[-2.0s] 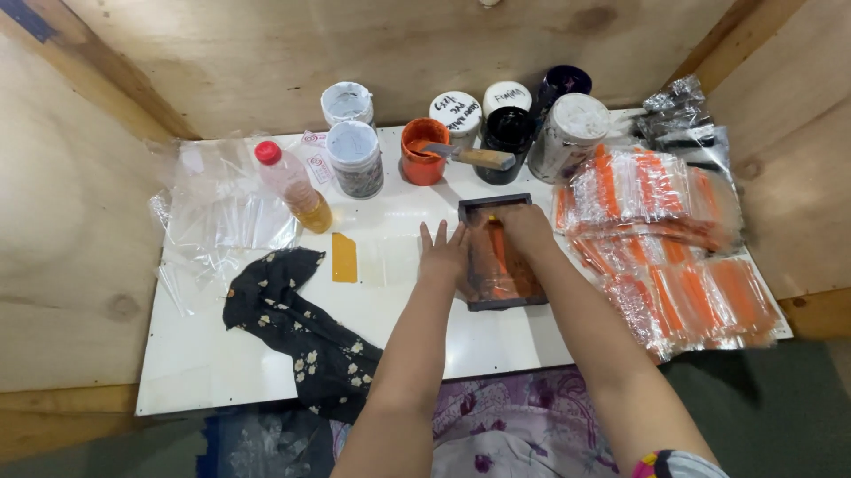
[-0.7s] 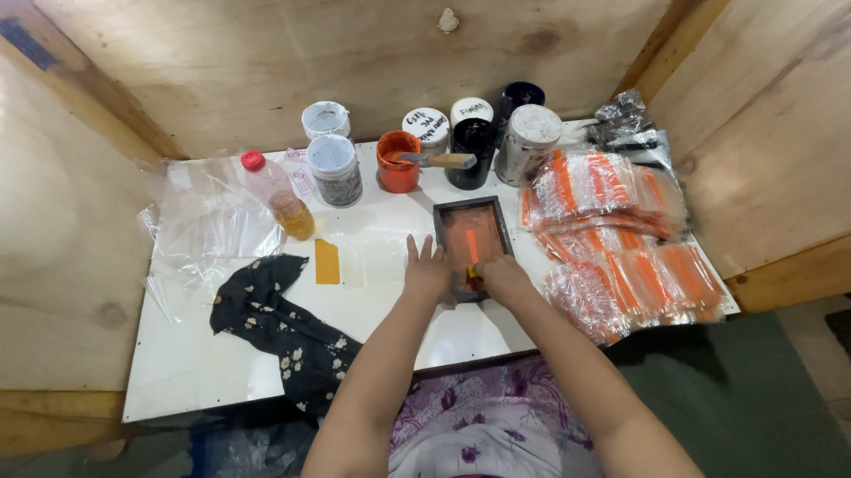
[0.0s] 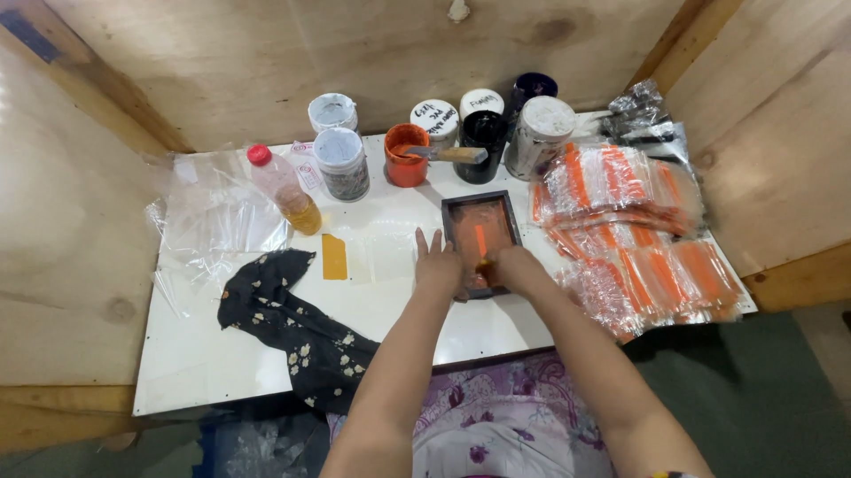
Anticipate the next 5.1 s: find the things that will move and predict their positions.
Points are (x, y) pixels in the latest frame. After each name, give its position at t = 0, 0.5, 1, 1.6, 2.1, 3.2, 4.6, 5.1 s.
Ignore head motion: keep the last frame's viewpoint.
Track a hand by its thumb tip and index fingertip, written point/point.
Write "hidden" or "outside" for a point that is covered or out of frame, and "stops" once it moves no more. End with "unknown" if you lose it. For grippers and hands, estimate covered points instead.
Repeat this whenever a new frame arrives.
small yellow squeegee: (483, 270) (475, 218) (474, 232) (481, 269) (490, 265) (473, 235) (471, 217) (473, 251)
left hand: (459, 295)/(454, 256) (459, 285)/(456, 260) (458, 284)/(456, 258) (452, 285)/(456, 258) (459, 272)/(450, 241) (458, 280)/(451, 232) (462, 291)/(453, 248) (455, 284)/(452, 249)
right hand: (490, 275)/(487, 268) (488, 215)/(479, 218) (489, 225)/(485, 228) (500, 269)/(488, 265) (498, 271)/(495, 268) (488, 230)/(485, 240) (478, 213)/(471, 217) (490, 254)/(480, 254)

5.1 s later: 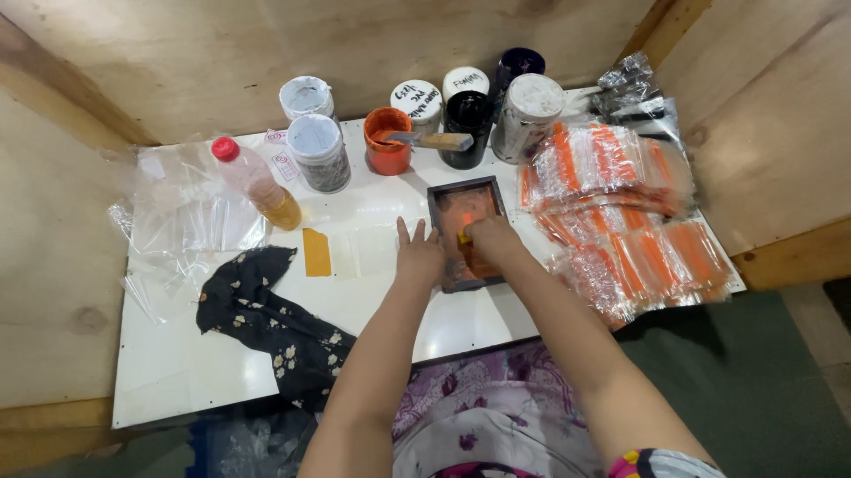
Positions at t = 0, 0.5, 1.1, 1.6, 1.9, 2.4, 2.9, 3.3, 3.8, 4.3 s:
small yellow squeegee: (463, 240) (478, 263) (463, 206) (460, 223) (469, 247) (481, 243) (467, 204) (458, 215) (469, 249) (483, 254)
left hand: (445, 277)/(440, 241) (447, 277)/(438, 236) (442, 268)/(439, 218) (437, 266)/(439, 220) (441, 267)/(441, 219) (448, 269)/(445, 222) (452, 289)/(445, 242) (451, 290)/(440, 235) (452, 292)/(440, 231) (456, 280)/(446, 228)
right hand: (479, 243)/(469, 243) (495, 264)/(493, 269) (472, 208)/(460, 204) (479, 224)/(472, 233) (484, 246)/(475, 248) (488, 253)/(485, 246) (475, 205)/(463, 201) (471, 211)/(466, 218) (485, 248)/(477, 252) (492, 254)/(490, 256)

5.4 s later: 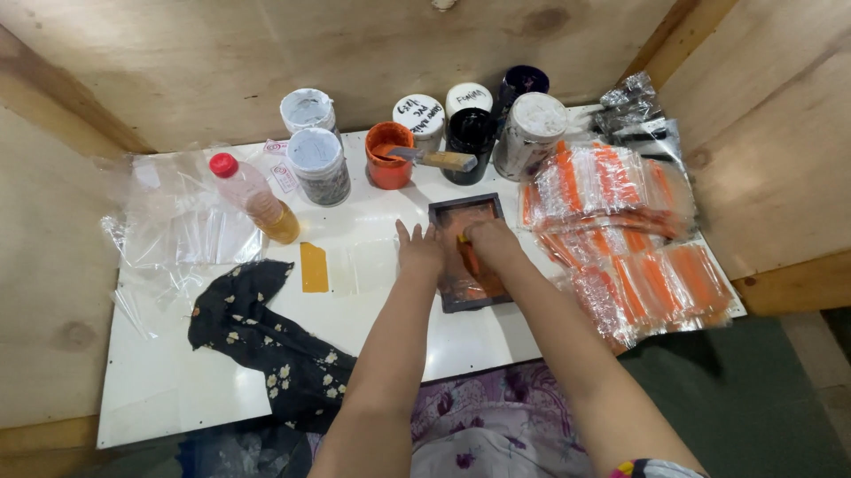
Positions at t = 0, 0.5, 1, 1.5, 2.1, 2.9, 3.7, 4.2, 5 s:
small yellow squeegee: (463, 238) (479, 289) (484, 254) (469, 227) (463, 229) (476, 281) (482, 224) (465, 226) (476, 264)
left hand: (433, 268)/(440, 234) (438, 284)/(442, 236) (460, 313)/(449, 262) (456, 314)/(447, 266) (458, 314)/(446, 268) (454, 313)/(446, 264) (448, 290)/(441, 236) (439, 261)/(443, 237) (443, 260)/(444, 241)
right hand: (479, 242)/(472, 247) (492, 286)/(489, 292) (494, 259)/(489, 254) (477, 230)/(469, 225) (476, 224)/(472, 229) (493, 277)/(492, 285) (493, 227)/(486, 222) (478, 222)/(469, 226) (495, 265)/(491, 272)

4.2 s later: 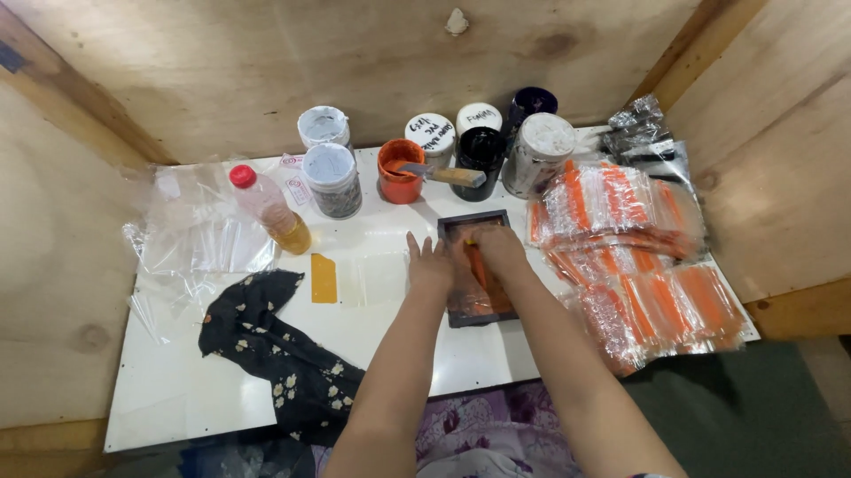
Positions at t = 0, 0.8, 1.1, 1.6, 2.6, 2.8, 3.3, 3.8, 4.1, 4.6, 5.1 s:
small yellow squeegee: (471, 242) (481, 281) (487, 297) (500, 271) (468, 247) (469, 258) (477, 290) (496, 261) (481, 243) (471, 241) (475, 265)
left hand: (444, 275)/(449, 252) (448, 273)/(449, 255) (445, 290)/(451, 261) (466, 313)/(449, 264) (447, 300)/(446, 260) (447, 302)/(447, 262) (442, 303)/(446, 262) (456, 305)/(448, 242) (448, 304)/(450, 251) (437, 279)/(449, 255) (439, 293)/(448, 253)
right hand: (484, 238)/(475, 242) (500, 281)/(496, 287) (504, 298)/(501, 301) (504, 278)/(500, 268) (483, 242)/(478, 249) (489, 256)/(483, 260) (498, 291)/(486, 290) (506, 266)/(501, 260) (492, 248)/(482, 242) (487, 238)/(478, 242) (493, 264)/(491, 273)

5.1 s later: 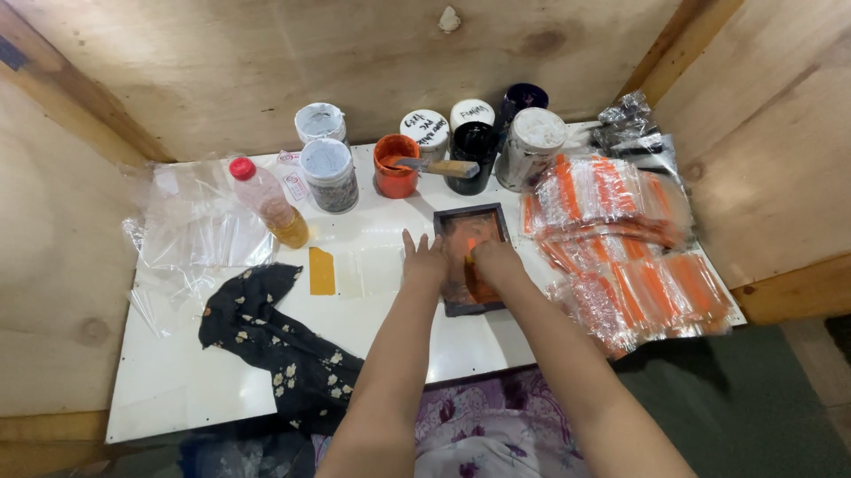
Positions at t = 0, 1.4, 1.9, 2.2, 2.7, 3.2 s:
small yellow squeegee: (471, 259) (484, 300) stops
left hand: (436, 285)/(445, 247) (437, 301)/(429, 277) stops
right hand: (488, 258)/(487, 267) (472, 313)/(487, 293) (512, 289)/(522, 278) (508, 286)/(512, 275) (517, 284)/(517, 273) (518, 284)/(520, 272)

